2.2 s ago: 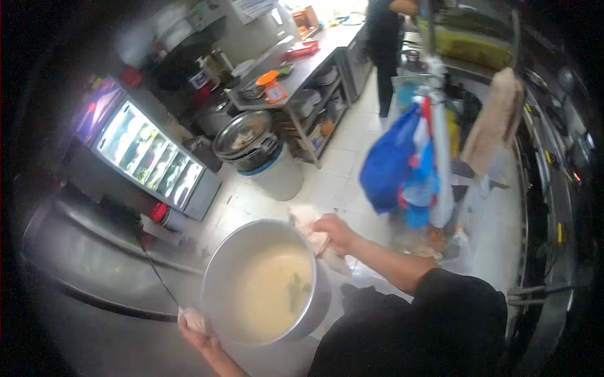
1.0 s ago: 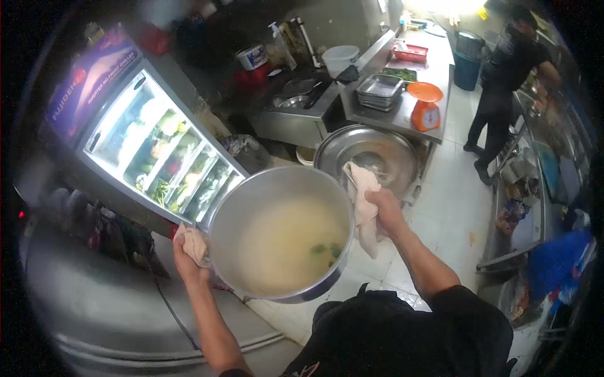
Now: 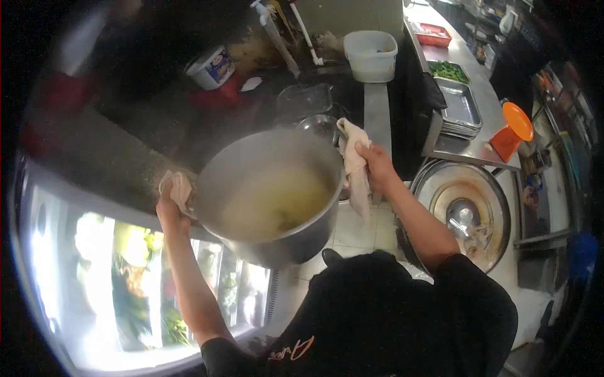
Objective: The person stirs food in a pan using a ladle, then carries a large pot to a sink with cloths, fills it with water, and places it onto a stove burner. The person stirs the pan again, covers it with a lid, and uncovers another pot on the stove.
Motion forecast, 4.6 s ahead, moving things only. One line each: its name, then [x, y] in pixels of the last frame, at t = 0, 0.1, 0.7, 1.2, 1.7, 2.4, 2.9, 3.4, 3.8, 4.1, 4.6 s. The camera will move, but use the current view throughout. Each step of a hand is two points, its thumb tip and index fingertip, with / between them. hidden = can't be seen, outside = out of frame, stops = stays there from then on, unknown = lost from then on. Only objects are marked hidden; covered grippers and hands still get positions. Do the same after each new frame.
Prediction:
large aluminum pot: [270, 193] [264, 174] [260, 136] [265, 130] [269, 123] [271, 117] [263, 133] [240, 111] [257, 90] [287, 76] [300, 74]
beige cloth: [178, 191] [183, 167] [218, 89] [230, 85] [225, 91] [231, 79] [219, 88] [181, 86] [217, 49] [239, 65] [241, 39]
beige cloth: [355, 162] [346, 155] [331, 130] [333, 127] [333, 112] [333, 119] [332, 121] [317, 108] [326, 95] [346, 73] [349, 65]
left hand: [168, 180]/[174, 174] [175, 157]/[182, 152] [216, 77]/[222, 80] [234, 74]/[237, 81] [228, 79]/[230, 87] [238, 67]/[240, 76] [220, 76]/[223, 82] [178, 77]/[183, 79] [214, 39]/[216, 44] [238, 56]/[242, 61] [244, 33]/[241, 35]
right hand: [357, 145]/[350, 150] [349, 134]/[344, 141] [337, 113]/[331, 117] [337, 109]/[333, 115] [331, 97]/[330, 104] [336, 101]/[335, 105] [336, 103]/[336, 110] [318, 98]/[318, 106] [332, 81]/[328, 86] [345, 68]/[349, 77] [344, 64]/[351, 69]

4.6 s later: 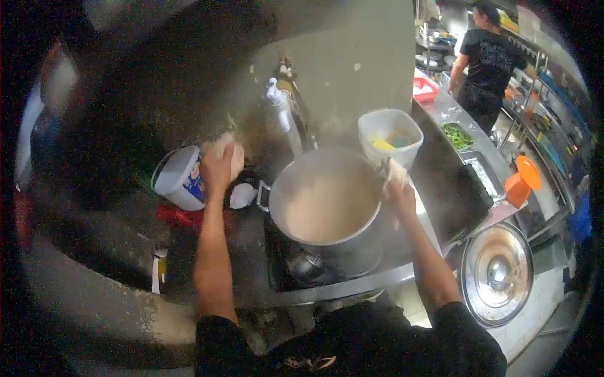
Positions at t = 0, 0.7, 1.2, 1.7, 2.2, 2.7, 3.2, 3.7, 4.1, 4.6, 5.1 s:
large aluminum pot: [326, 200] [335, 198] [329, 202] [325, 204] [322, 206] [321, 205] [327, 204] [335, 197] [311, 212] [295, 234] [246, 277]
beige cloth: [226, 156] [261, 116] [245, 135] [248, 178] [251, 201] [252, 206] [264, 206] [273, 193] [227, 184] [206, 208] [157, 211]
beige cloth: [394, 179] [398, 185] [393, 187] [391, 190] [390, 193] [388, 194] [397, 191] [404, 187] [398, 193] [383, 210] [334, 293]
white plastic tap: [275, 95] [293, 113] [278, 97] [282, 110] [287, 124] stops
left hand: [231, 145]/[222, 146] [283, 91]/[270, 89] [239, 94]/[265, 83] unknown

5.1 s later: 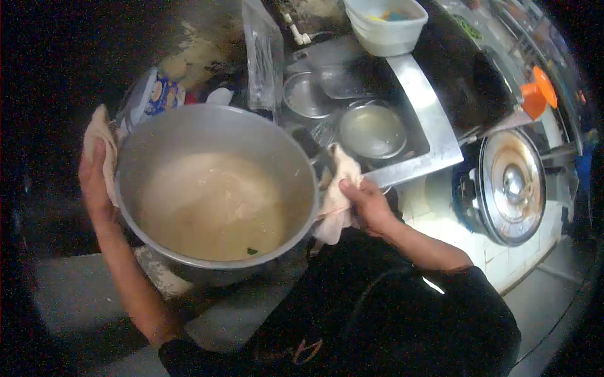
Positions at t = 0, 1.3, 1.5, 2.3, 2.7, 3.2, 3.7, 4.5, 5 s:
large aluminum pot: [218, 188] [249, 171] [266, 172] [219, 204] [226, 167] [273, 112] [270, 99] [266, 97] [262, 105]
beige cloth: [101, 146] [225, 67] [242, 67] [124, 178] [131, 147] [179, 106] [183, 86] [181, 86] [178, 94]
beige cloth: [339, 191] [334, 192] [345, 191] [321, 200] [329, 155] [364, 114] [361, 111] [362, 107] [364, 114]
left hand: [101, 137]/[105, 121] [231, 61]/[223, 63] [255, 61]/[236, 64] [122, 174]/[122, 168] [133, 141]/[133, 138] [183, 97]/[176, 95] [180, 85]/[173, 76] [181, 87]/[180, 83] [174, 92]/[169, 86]
right hand: [344, 182]/[340, 191] [348, 176]/[338, 183] [355, 175]/[344, 179] [321, 204]/[325, 219] [330, 157]/[328, 168] [364, 113]/[364, 124] [360, 109]/[362, 121] [362, 106]/[360, 114] [364, 113]/[363, 127]

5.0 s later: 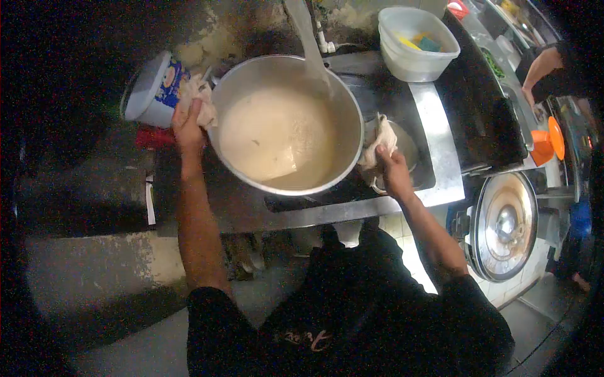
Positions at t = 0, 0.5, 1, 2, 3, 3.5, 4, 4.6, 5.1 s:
large aluminum pot: [284, 126] [242, 231] [253, 271] [236, 277] [192, 247] [274, 197] [280, 180] [280, 179] [280, 184]
beige cloth: [199, 99] [172, 140] [199, 169] [144, 232] [144, 264] [182, 179] [190, 160] [188, 156] [190, 162]
beige cloth: [379, 146] [330, 245] [330, 278] [326, 270] [253, 208] [384, 176] [374, 185] [373, 187] [379, 192]
left hand: [196, 98]/[190, 89] [172, 137]/[166, 129] [207, 158]/[202, 157] [142, 225]/[140, 215] [143, 265]/[141, 258] [171, 177]/[171, 170] [184, 155]/[182, 145] [185, 162]/[183, 146] [189, 167]/[186, 154]
right hand: [380, 147]/[376, 158] [340, 237]/[329, 237] [337, 262]/[327, 267] [327, 267]/[327, 267] [253, 222]/[260, 209] [381, 178]/[372, 176] [374, 180]/[371, 180] [375, 179]/[373, 183] [381, 186]/[379, 194]

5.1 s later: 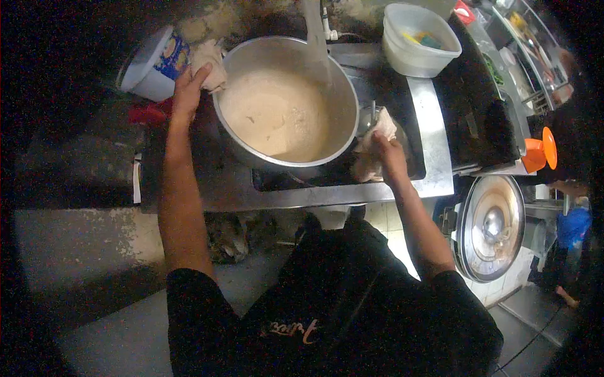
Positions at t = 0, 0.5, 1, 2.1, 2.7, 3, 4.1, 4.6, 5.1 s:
large aluminum pot: [286, 104] [285, 100] [285, 101] [242, 147] [310, 217] [288, 238] [258, 156] [250, 174] [382, 158]
beige cloth: [210, 65] [211, 61] [210, 63] [129, 139] [164, 213] [155, 244] [250, 59] [217, 62] [236, 78]
beige cloth: [376, 141] [374, 136] [372, 135] [378, 155] [449, 193] [418, 224] [356, 178] [356, 182] [489, 220]
left hand: [209, 64]/[207, 60] [211, 59]/[211, 55] [210, 66]/[206, 59] [121, 146]/[121, 136] [155, 220]/[153, 205] [151, 252]/[148, 240] [253, 58]/[243, 68] [221, 56]/[209, 64] [232, 83]/[232, 66]
right hand: [379, 134]/[375, 146] [377, 130]/[375, 139] [372, 130]/[370, 138] [377, 166]/[373, 156] [446, 199]/[437, 191] [418, 233]/[409, 230] [370, 160]/[361, 172] [366, 169]/[360, 179] [484, 228]/[476, 220]

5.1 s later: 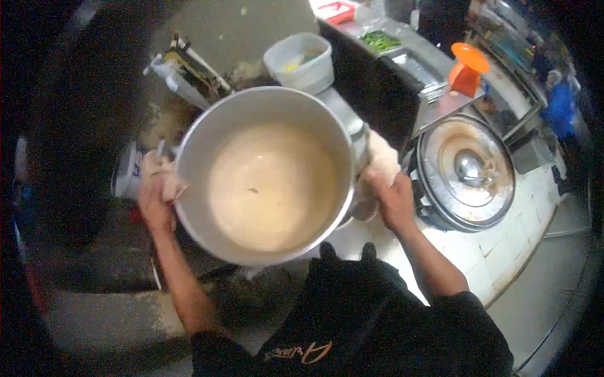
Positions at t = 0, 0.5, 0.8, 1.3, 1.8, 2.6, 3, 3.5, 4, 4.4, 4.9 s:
large aluminum pot: [265, 176] [357, 135] [357, 134] [357, 134] [357, 134] [357, 134] [357, 134] [357, 134] [359, 134] [459, 168] [556, 253]
beige cloth: [161, 173] [272, 108] [209, 90] [179, 55] [168, 56] [168, 74] [152, 74] [227, 102] [268, 100] [365, 62] [559, 171]
beige cloth: [377, 165] [449, 160] [447, 163] [459, 187] [445, 213] [479, 256] [470, 202] [453, 155] [452, 154] [535, 230] hidden
white plastic tap: [161, 69] [161, 69] [161, 69] [176, 70] [171, 65] [174, 74] [169, 74] [166, 74] [166, 74] [166, 74] hidden
left hand: [159, 177]/[158, 168] [270, 107]/[267, 104] [204, 92]/[202, 89] [179, 59]/[167, 52] [164, 50]/[161, 41] [168, 67]/[159, 63] [146, 83]/[154, 65] [213, 98]/[213, 96] [241, 80]/[274, 82] [334, 24]/[367, 40] [567, 141]/[566, 158]
right hand: [371, 174]/[367, 173] [445, 159]/[441, 157] [449, 164]/[447, 165] [458, 183]/[452, 184] [458, 207]/[449, 208] [495, 250]/[487, 244] [483, 203]/[473, 198] [467, 154]/[456, 158] [461, 150]/[452, 150] [550, 234]/[540, 223] unknown

